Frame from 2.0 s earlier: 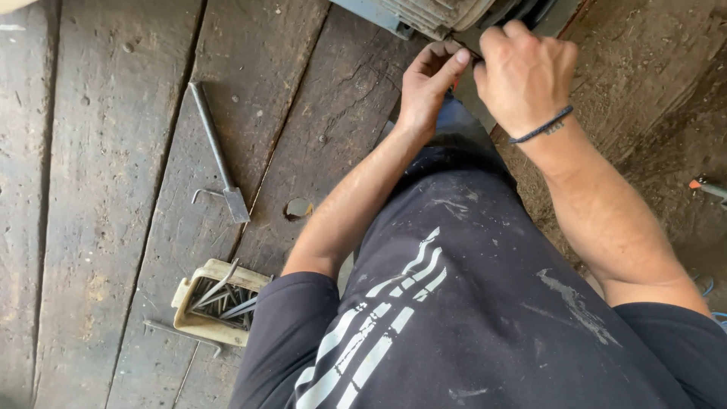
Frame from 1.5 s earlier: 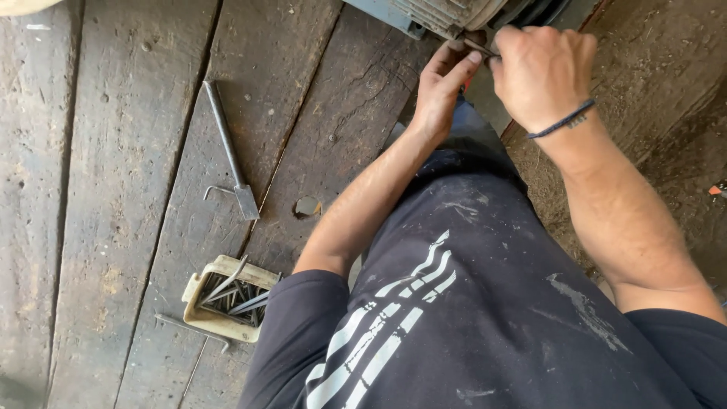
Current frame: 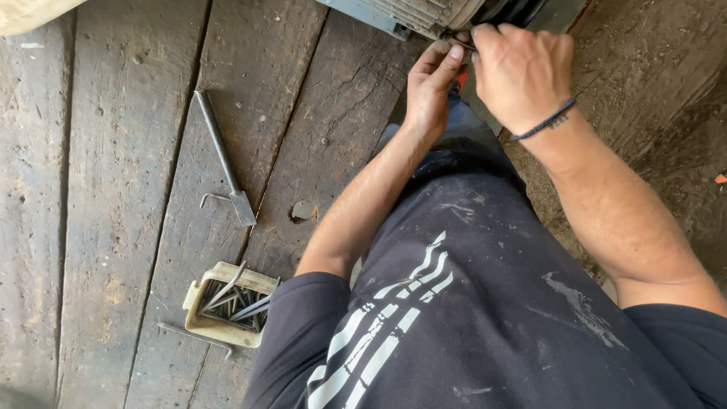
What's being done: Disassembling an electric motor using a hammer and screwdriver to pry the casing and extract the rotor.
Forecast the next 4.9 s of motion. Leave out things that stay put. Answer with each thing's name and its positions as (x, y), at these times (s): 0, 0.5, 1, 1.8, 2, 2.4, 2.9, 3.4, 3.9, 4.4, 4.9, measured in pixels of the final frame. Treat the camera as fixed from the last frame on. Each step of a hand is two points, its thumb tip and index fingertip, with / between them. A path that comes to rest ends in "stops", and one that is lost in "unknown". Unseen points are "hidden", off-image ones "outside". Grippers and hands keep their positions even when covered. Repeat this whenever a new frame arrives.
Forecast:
silver L-shaped hex key: (468, 47) (470, 51) (472, 50) (363, 88) (355, 85) (338, 81) (318, 74) stops
long black bolt: (452, 39) (453, 33) (451, 34) (342, 71) (383, 40) (391, 26) (393, 29) (392, 21) (397, 26) (320, 52) (331, 81)
left hand: (460, 52)/(459, 53) (459, 46)/(455, 59) (452, 44)/(458, 56) (339, 80)/(331, 71) (379, 48)/(371, 38) (390, 35)/(380, 23) (392, 40)/(382, 31) (391, 33)/(383, 16) (389, 31)/(383, 13) (316, 62)/(310, 55) (326, 89)/(322, 80)
right hand: (472, 55)/(487, 48) (471, 58)/(491, 52) (482, 62)/(497, 59) (374, 117)/(374, 93) (416, 128)/(412, 110) (436, 132)/(436, 119) (433, 135)/(433, 122) (431, 138)/(430, 123) (420, 51)/(402, 46) (399, 69)/(401, 50) (386, 57)/(390, 47)

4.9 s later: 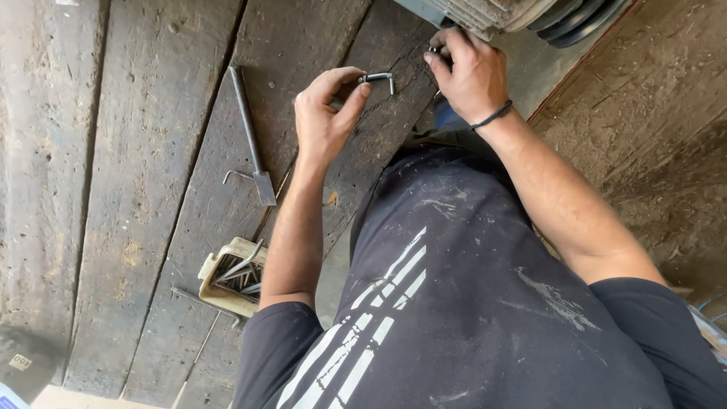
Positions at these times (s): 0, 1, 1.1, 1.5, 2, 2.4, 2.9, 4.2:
silver L-shaped hex key: (384, 76) (384, 76) (384, 76) (384, 76) (384, 76) (364, 76) hidden outside
long black bolt: (373, 77) (405, 94) (406, 94) (409, 99) hidden hidden hidden hidden
small metal nut: (433, 50) (422, 91) (424, 90) hidden hidden hidden hidden hidden
left hand: (367, 85)/(363, 75) (394, 100)/(388, 86) (395, 100)/(391, 86) (400, 103)/(395, 87) unknown
right hand: (428, 54)/(434, 45) (417, 94)/(424, 81) (414, 93)/(424, 81) (424, 79)/(429, 105) (408, 120)/(411, 111) (375, 83)/(385, 72) (550, 138)/(553, 130) outside

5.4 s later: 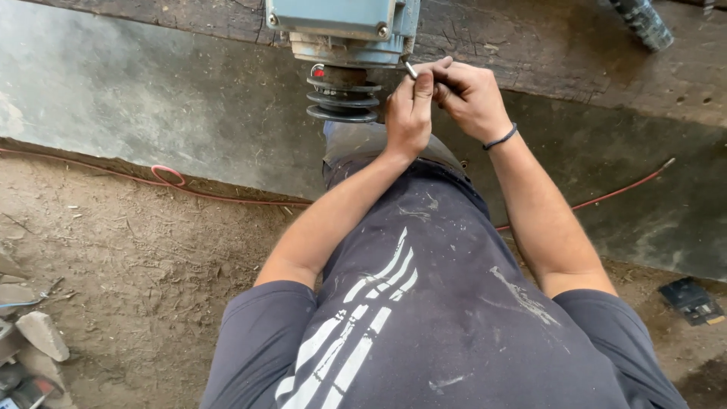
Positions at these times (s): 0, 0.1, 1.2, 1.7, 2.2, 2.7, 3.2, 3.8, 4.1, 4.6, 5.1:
left hand: (427, 74)/(444, 66) (420, 75)/(439, 65) (418, 70)/(429, 50) (419, 68)/(426, 49) (418, 61)/(429, 53) (418, 57)/(434, 49) (420, 58)/(432, 55) (410, 68)/(419, 63) (413, 60)/(417, 54) (409, 63)/(423, 54) (407, 96)/(413, 78)
right hand: (427, 84)/(423, 76) (421, 87)/(426, 82) (429, 85)/(432, 92) (437, 81)/(419, 78) (426, 80)/(433, 93) (424, 77)/(448, 87) (427, 74)/(437, 90) (424, 71)/(433, 88) (426, 72)/(437, 90) (427, 74)/(448, 88) (392, 97)/(389, 86)

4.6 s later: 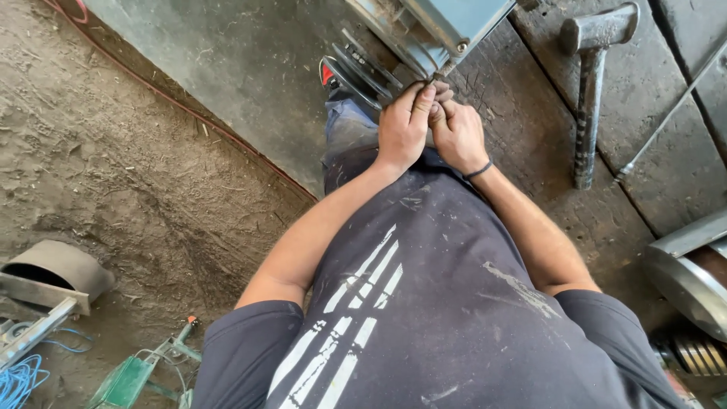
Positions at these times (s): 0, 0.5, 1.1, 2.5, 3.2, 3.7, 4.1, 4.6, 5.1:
silver L-shaped hex key: (431, 81) hidden hidden (403, 97) (421, 90) (435, 84) (417, 113) (412, 108) (414, 105)
left hand: (432, 87)/(445, 87) (405, 109)/(417, 97) (415, 108)/(421, 100) (410, 110)/(407, 119) (414, 122)/(410, 107) (414, 130)/(408, 99) (405, 142)/(408, 141) (400, 133)/(396, 146) (399, 124)/(406, 142)
right hand: (434, 104)/(440, 126) (410, 109)/(412, 97) (417, 95)/(391, 58) (420, 97)/(421, 98) (413, 100)/(419, 91) (426, 92)/(434, 89) (418, 114)/(410, 108) (415, 104)/(410, 102) (417, 99)/(418, 109)

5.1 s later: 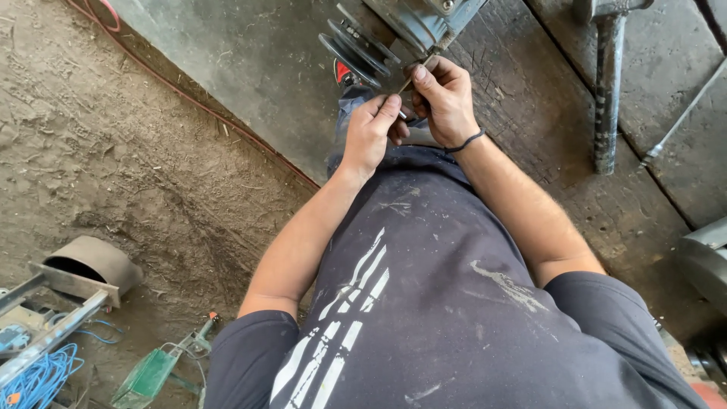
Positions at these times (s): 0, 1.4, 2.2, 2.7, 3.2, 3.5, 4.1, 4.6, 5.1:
left hand: (398, 97)/(407, 118) (383, 100)/(385, 108) (393, 108)/(380, 93) (394, 99)/(392, 109) (400, 121)/(388, 99) (385, 110)/(379, 91) (395, 120)/(385, 96) (394, 116)/(372, 92) (400, 121)/(381, 97)
right hand: (416, 69)/(419, 82) (409, 68)/(423, 79) (407, 62)/(420, 77) (412, 72)/(409, 74) (402, 62)/(402, 71) (408, 72)/(409, 78) (409, 70)/(407, 76) (413, 76)/(403, 70) (405, 72)/(406, 74)

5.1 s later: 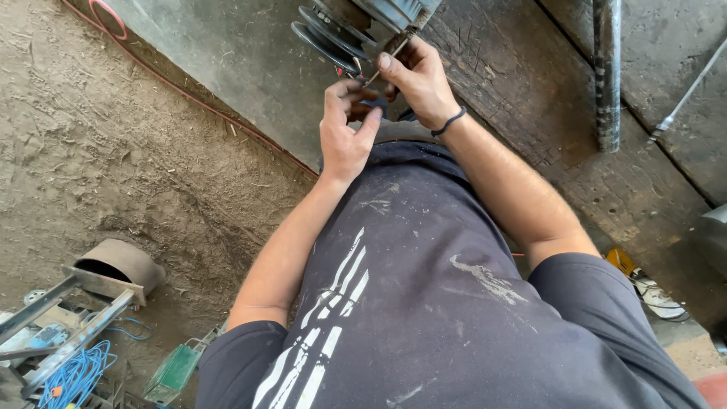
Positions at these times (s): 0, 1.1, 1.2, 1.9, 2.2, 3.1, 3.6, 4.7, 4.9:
silver L-shaped hex key: (381, 70) (383, 76) (379, 78) (377, 71) (381, 72) (426, 83) (494, 47) (470, 1) (467, 1)
long black bolt: (411, 32) (408, 33) (410, 33) (410, 32) (409, 34) (408, 41) (415, 37) (428, 73) (427, 72)
left hand: (381, 110)/(359, 86) (362, 102)/(344, 75) (373, 106)/(352, 80) (374, 98)/(377, 102) (349, 87)/(367, 122) (402, 84)/(410, 69) (409, 41)/(423, 56) (426, 81)/(430, 87) (424, 82)/(427, 88)
right hand: (380, 59)/(385, 61) (376, 59)/(401, 71) (378, 58)/(397, 70) (381, 54)/(390, 66) (382, 62)/(386, 70) (430, 70)/(464, 87) (512, 48)/(520, 41) (469, 21)/(470, 9) (466, 20)/(466, 13)

